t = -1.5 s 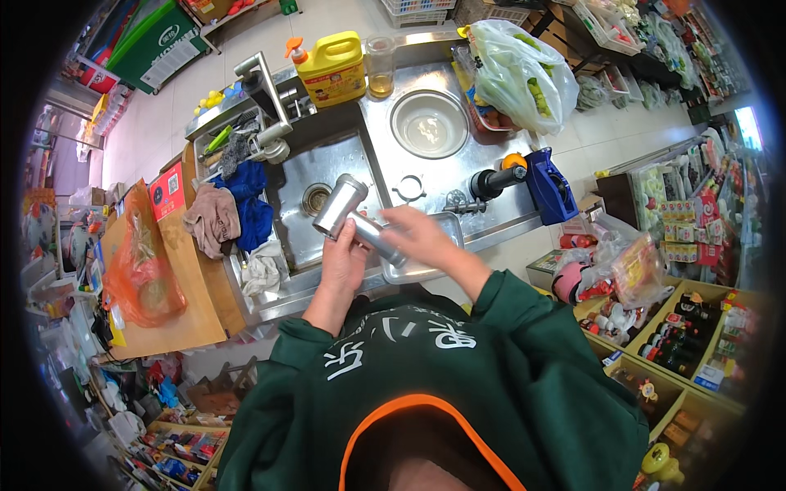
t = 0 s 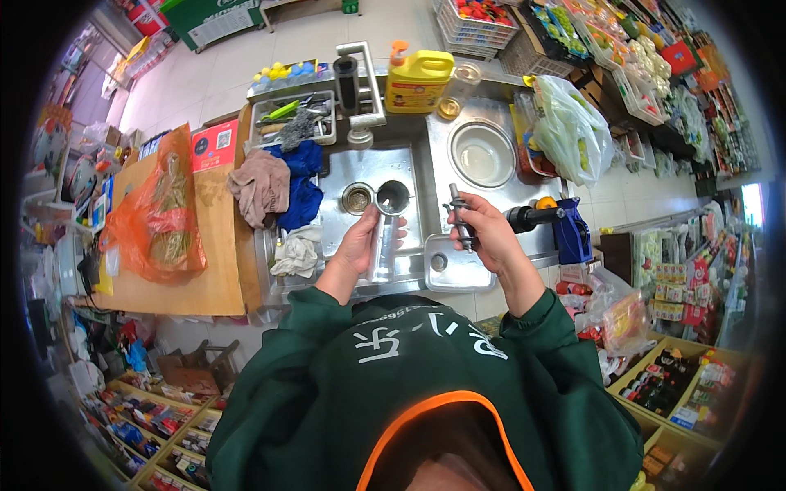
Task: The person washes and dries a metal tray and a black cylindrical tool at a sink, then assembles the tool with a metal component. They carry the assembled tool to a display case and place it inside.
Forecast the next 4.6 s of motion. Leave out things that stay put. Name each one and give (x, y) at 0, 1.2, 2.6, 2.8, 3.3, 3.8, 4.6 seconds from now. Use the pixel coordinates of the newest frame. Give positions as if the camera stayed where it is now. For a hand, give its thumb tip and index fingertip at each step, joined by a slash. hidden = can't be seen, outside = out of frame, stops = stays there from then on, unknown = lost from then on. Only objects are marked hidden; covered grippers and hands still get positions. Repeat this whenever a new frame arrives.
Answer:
silver meat grinder head housing: (388, 223) (365, 250) (379, 248) (389, 247) (387, 259) stops
metal grinder auger screw: (461, 217) (371, 224) (385, 219) (400, 218) hidden hidden hidden
small cross-shaped grinder blade: hidden (493, 223) (485, 214) (436, 217) (404, 223) hidden hidden
left hand: (372, 209)/(390, 205) (353, 232)/(375, 230) (368, 230)/(383, 223) (379, 225)/(394, 219) (386, 234)/(394, 217) (389, 236)/(401, 222) (393, 236)/(406, 221)
right hand: (458, 215)/(451, 199) (496, 227)/(495, 220) (489, 217)/(492, 216) (450, 214)/(451, 212) (412, 228)/(410, 219) (414, 247)/(407, 234) (425, 242)/(414, 233)

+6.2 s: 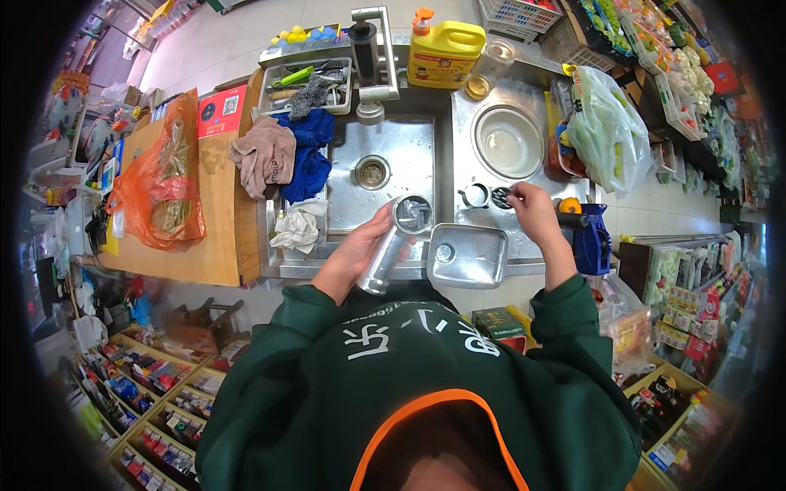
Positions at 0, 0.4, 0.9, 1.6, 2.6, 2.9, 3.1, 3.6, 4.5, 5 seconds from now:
round perforated grinder plate: (502, 196) (423, 215) (413, 212) (397, 211) hidden hidden hidden hidden hidden (433, 198)
metal locking ring with lugs: (475, 195) (475, 195) (475, 195) (475, 195) (415, 205) (418, 210) (424, 212) (426, 207) (433, 210) (432, 199)
right hand: (510, 203)/(509, 200) (438, 215)/(437, 205) (426, 212)/(431, 203) (492, 205)/(501, 185) (441, 223)/(403, 209) (430, 226)/(407, 198) (433, 225)/(416, 199) (415, 229)/(439, 198) (439, 208)/(454, 183) (471, 211)/(467, 166)

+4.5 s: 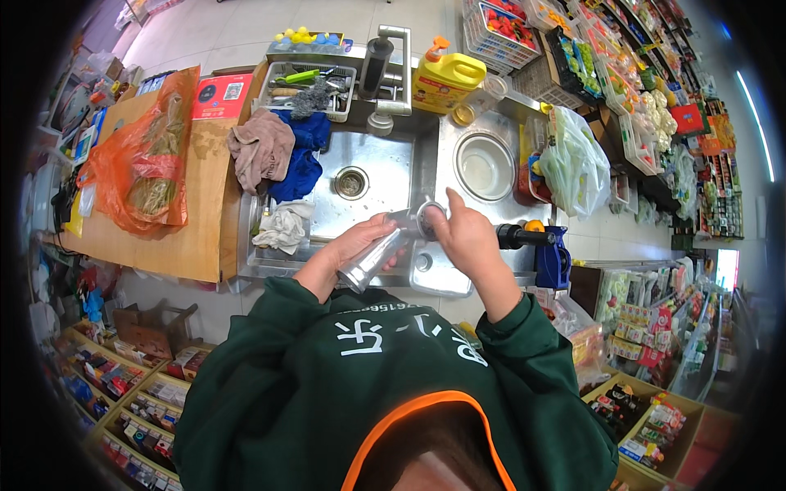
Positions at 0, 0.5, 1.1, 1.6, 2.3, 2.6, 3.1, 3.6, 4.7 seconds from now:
silver meat grinder head housing: (383, 247) (383, 240) (382, 238) (384, 236) (367, 234) (357, 231) (325, 220) (345, 206) (440, 185)
round perforated grinder plate: hidden (425, 209) (420, 208) (419, 205) (393, 201) (376, 196) (331, 173) (341, 158) hidden
metal locking ring with lugs: (431, 218) (425, 209) (421, 208) (419, 205) (394, 203) (377, 196) (331, 173) (340, 158) (412, 154)
rectangular metal feed tray: (440, 269) (440, 269) (440, 269) (440, 269) (444, 263) (444, 258) (417, 208) (402, 235) (486, 221)
left hand: (394, 221)/(401, 222) (388, 215)/(397, 218) (386, 214)/(396, 217) (387, 213)/(396, 216) (373, 224)/(374, 215) (361, 224)/(364, 214) (326, 212)/(336, 187) (342, 199)/(374, 189) (422, 193)/(470, 152)
right hand: (435, 217)/(447, 196) (463, 222)/(463, 182) (458, 223)/(459, 184) (455, 230)/(457, 193) (438, 286)/(441, 267) (436, 287)/(434, 276) (435, 232)/(441, 225) (432, 213)/(409, 200) (496, 197)/(443, 167)

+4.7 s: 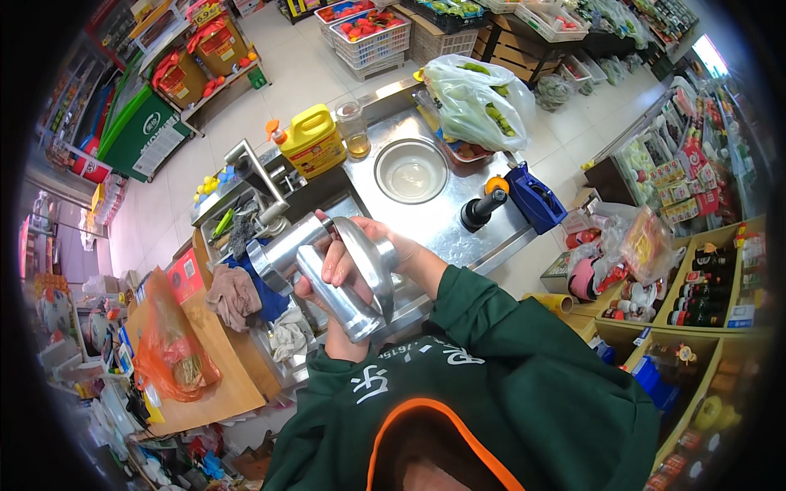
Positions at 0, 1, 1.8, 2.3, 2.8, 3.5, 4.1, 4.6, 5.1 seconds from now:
silver meat grinder head housing: (313, 264) (314, 273) (493, 178) (622, 104) (597, 77) (614, 32) (625, 32) (641, 35) (645, 33)
metal locking ring with lugs: (267, 266) (272, 294) (460, 177) (620, 86) (589, 70) (607, 24) (620, 25) (637, 29) (643, 28)
rectangular metal feed tray: (367, 264) (372, 278) (543, 201) (647, 129) (614, 96) (624, 42) (632, 39) (647, 41) (652, 41)
black cylindrical food pusher: (483, 209) (434, 231) (589, 261) (649, 230) (668, 143) (652, 97) (667, 100) (670, 92) (668, 72)
left hand: (301, 283)/(321, 215) (319, 291)/(318, 214) (510, 207)/(507, 139) (633, 112)/(613, 87) (608, 86)/(600, 78) (621, 37)/(616, 34) (630, 34)/(627, 35) (645, 38)/(642, 39) (648, 36)/(645, 37)
right hand: (371, 230)/(326, 234) (416, 235)/(414, 221) (572, 257)/(574, 243) (637, 219)/(639, 217) (661, 140)/(663, 141) (656, 98)/(656, 101) (669, 102)/(670, 105) (670, 94)/(671, 97) (666, 71)/(667, 74)

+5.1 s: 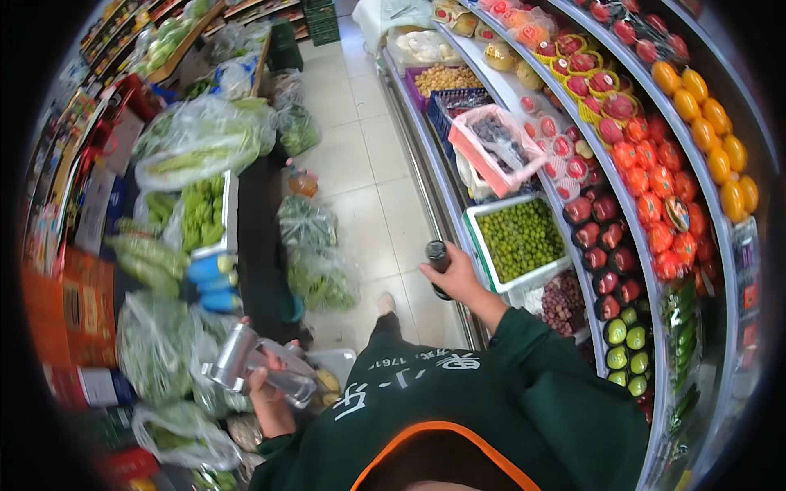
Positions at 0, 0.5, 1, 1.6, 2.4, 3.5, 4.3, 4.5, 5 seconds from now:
silver meat grinder head housing: (246, 362) (261, 100) (253, 39) outside outside outside outside outside outside
metal locking ring with lugs: (222, 376) (244, 105) (242, 38) outside outside outside outside outside outside
rectangular metal feed tray: (292, 368) (286, 108) (272, 43) outside outside outside outside outside outside
black cylindrical food pusher: (441, 269) (433, 130) (360, 26) outside outside outside outside outside outside
left hand: (264, 370)/(258, 332) (276, 98)/(273, 91) (265, 34)/(257, 41) outside outside outside outside outside outside
right hand: (425, 266)/(434, 253) (424, 119)/(432, 121) (353, 25)/(358, 24) outside outside outside outside outside outside

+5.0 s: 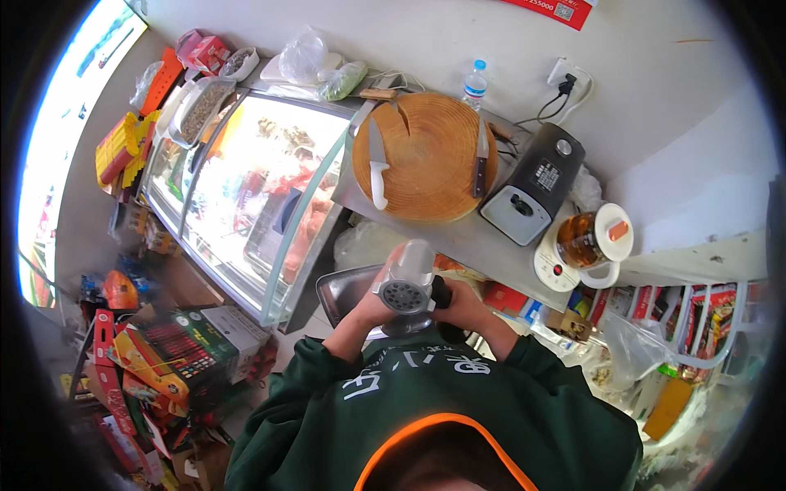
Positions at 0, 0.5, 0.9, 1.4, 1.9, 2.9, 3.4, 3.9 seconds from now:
silver meat grinder head housing: (408, 285) (450, 254) (445, 259) (478, 256) (481, 260) (489, 260) (483, 235) (468, 232)
round perforated grinder plate: (402, 296) (465, 248) (463, 251) (484, 259) hidden hidden hidden hidden
metal locking ring with lugs: (402, 295) (465, 248) (463, 251) (484, 259) hidden hidden hidden hidden
rectangular metal feed tray: (352, 295) (429, 268) (480, 256) stops
black cylindrical food pusher: (443, 301) (489, 301) (493, 314) (487, 306) (488, 300) (491, 297) (490, 297) (498, 295)
left hand: (429, 301)/(413, 245) (469, 262)/(471, 220) (453, 272)/(460, 243) (461, 266)/(461, 230) (461, 255)/(476, 227) (466, 281)/(487, 262) (468, 241)/(479, 219) (461, 244)/(463, 223)
right hand: (424, 312)/(422, 291) (477, 289)/(484, 281) (498, 297)/(507, 288) (494, 291)/(500, 289) (494, 282)/(498, 284) (502, 278)/(504, 277) stops

